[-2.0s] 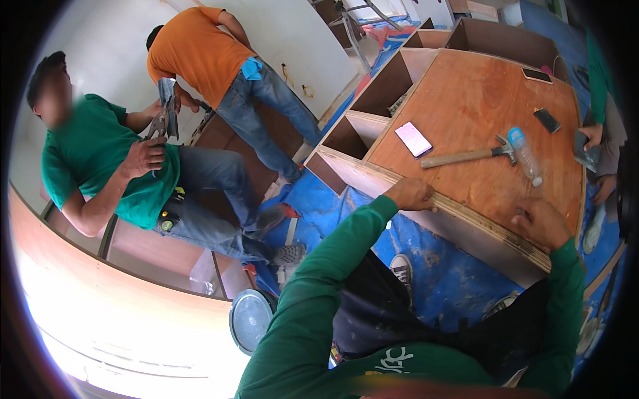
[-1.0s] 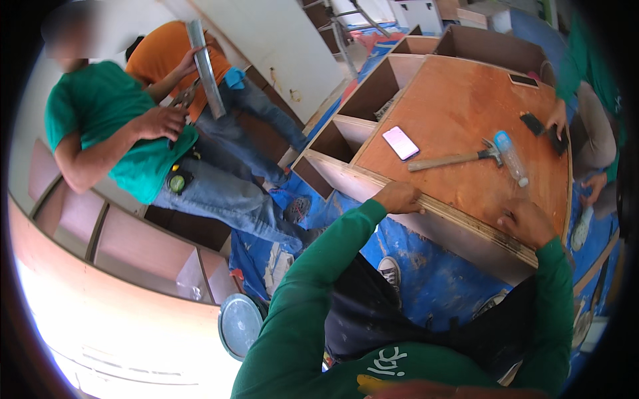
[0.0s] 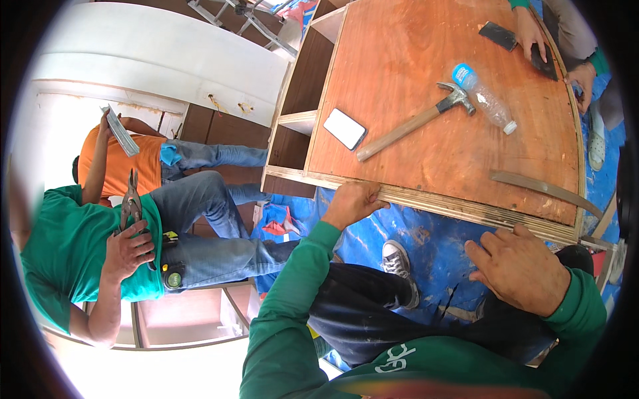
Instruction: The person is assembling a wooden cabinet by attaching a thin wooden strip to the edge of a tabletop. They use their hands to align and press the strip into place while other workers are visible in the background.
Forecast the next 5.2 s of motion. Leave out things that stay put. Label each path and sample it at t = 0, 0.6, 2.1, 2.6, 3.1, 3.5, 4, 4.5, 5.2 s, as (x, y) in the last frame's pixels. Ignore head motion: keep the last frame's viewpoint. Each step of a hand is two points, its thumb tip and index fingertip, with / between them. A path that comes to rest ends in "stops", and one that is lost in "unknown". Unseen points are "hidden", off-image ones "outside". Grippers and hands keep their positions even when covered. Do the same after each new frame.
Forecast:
left hand: (388, 209)/(366, 201) (389, 205)/(374, 194) (548, 242)/(557, 222) (509, 204)/(522, 172) (427, 211)/(431, 184) (418, 201)/(411, 186) (438, 203)/(415, 193) (442, 191)/(411, 202) (434, 197)/(424, 188)
right hand: (477, 279)/(479, 251) (486, 224)/(487, 205) unknown

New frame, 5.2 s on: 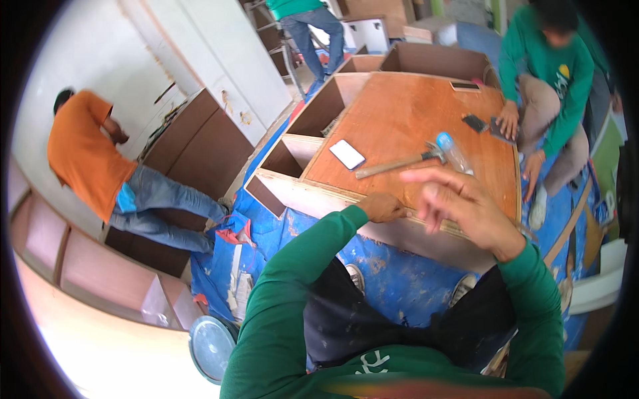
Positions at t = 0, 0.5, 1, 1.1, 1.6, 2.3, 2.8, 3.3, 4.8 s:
thin brown wooden strip: (507, 222) (507, 222) (507, 222) (507, 222) (474, 194) (526, 241) (515, 233) (518, 236) (511, 233)
right hand: (425, 195)/(405, 183) (371, 369)/(336, 351) (478, 170)/(484, 170) (481, 191)/(487, 187) (472, 206)/(462, 190) (469, 219)/(468, 218) (463, 213)/(465, 214) (461, 217)/(462, 217) (460, 221)/(465, 221)

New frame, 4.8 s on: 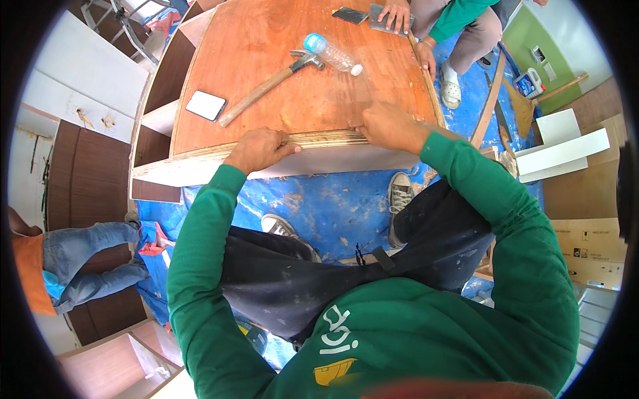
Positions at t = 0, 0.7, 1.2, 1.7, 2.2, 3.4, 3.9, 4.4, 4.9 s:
thin brown wooden strip: (435, 130) (438, 128) (437, 128) (435, 128) (433, 130) (433, 132) (434, 132) (356, 95) (393, 52)
left hand: (299, 149)/(278, 147) (302, 148)/(281, 145) (300, 148)/(280, 146) (299, 148)/(279, 145) (299, 149)/(280, 145) (299, 148)/(279, 146) (300, 148)/(279, 145) (321, 127)/(320, 119) (335, 128)/(334, 124)
right hand: (361, 128)/(368, 125) (360, 127)/(363, 126) (360, 128)/(365, 125) (357, 128)/(363, 125) (357, 128)/(362, 125) (353, 127)/(363, 126) (358, 127)/(362, 127) (359, 96)/(351, 94) (389, 55)/(377, 50)

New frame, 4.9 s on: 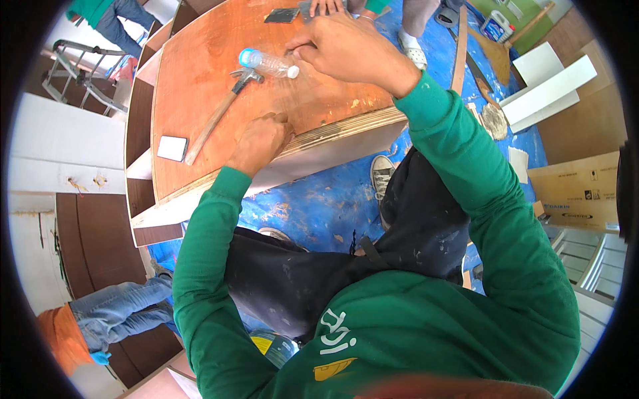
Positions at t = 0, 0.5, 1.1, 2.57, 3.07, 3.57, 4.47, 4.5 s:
thin brown wooden strip: (294, 51) (295, 50) (312, 60) (486, 121) (470, 127) (458, 114) (454, 108) (453, 106)
left hand: (289, 135)/(288, 132) (292, 135)/(288, 128) (302, 171)/(304, 163) (317, 172)/(309, 160) (378, 159)/(377, 143) (350, 120)/(343, 112) (366, 104)/(347, 108) (364, 104)/(346, 107)
right hand: (302, 52)/(293, 50) (301, 51)/(294, 48) (321, 63)/(315, 62) (387, 75)/(380, 69) (383, 102)/(381, 101) (376, 100)/(375, 100) (371, 94)/(377, 95) (371, 95)/(378, 95)

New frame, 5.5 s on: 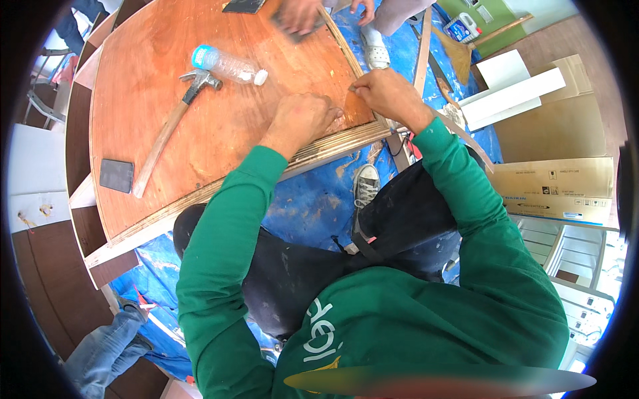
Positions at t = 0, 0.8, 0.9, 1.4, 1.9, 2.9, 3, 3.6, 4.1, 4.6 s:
thin brown wooden strip: (445, 121) (444, 117) (439, 111) (458, 115) (380, 24) (405, 14) (402, 14) (388, 6) (386, 11) (363, 30)
left hand: (339, 111)/(319, 112) (340, 110)/(319, 112) (340, 110)/(320, 112) (327, 98)/(319, 94) (336, 71)/(332, 65) (397, 101)/(379, 74) (356, 77)/(328, 55) (355, 91)/(325, 65) (355, 82)/(326, 58) (346, 72)/(319, 48)
right hand: (357, 84)/(351, 81) (354, 79)/(349, 76) (355, 76)/(349, 73) (372, 59)/(367, 58) (388, 27)/(380, 20) (407, 20)/(397, 12) (406, 21)/(397, 12) (396, 14)/(387, 5) (388, 17)/(383, 10) (371, 36)/(364, 31)

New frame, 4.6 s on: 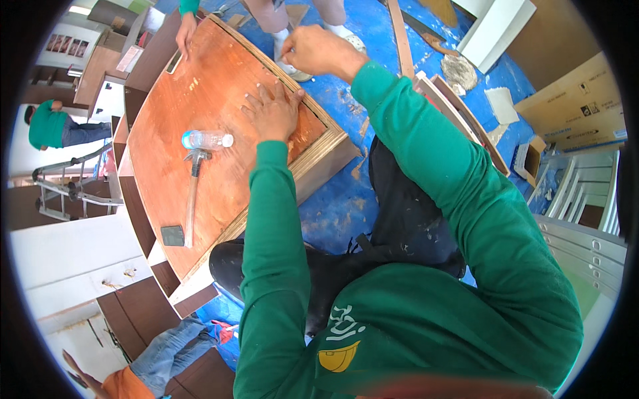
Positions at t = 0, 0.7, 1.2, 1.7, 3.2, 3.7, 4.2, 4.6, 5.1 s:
left hand: (303, 94)/(275, 83) (306, 160)/(283, 134) (314, 167)/(296, 146) (319, 164)/(299, 147) (325, 165)/(302, 140) stops
right hand: (290, 59)/(287, 55) (300, 90)/(298, 88) (300, 85)/(300, 85) (300, 80)/(302, 79) (300, 79)/(302, 78) (296, 77)/(295, 75) stops

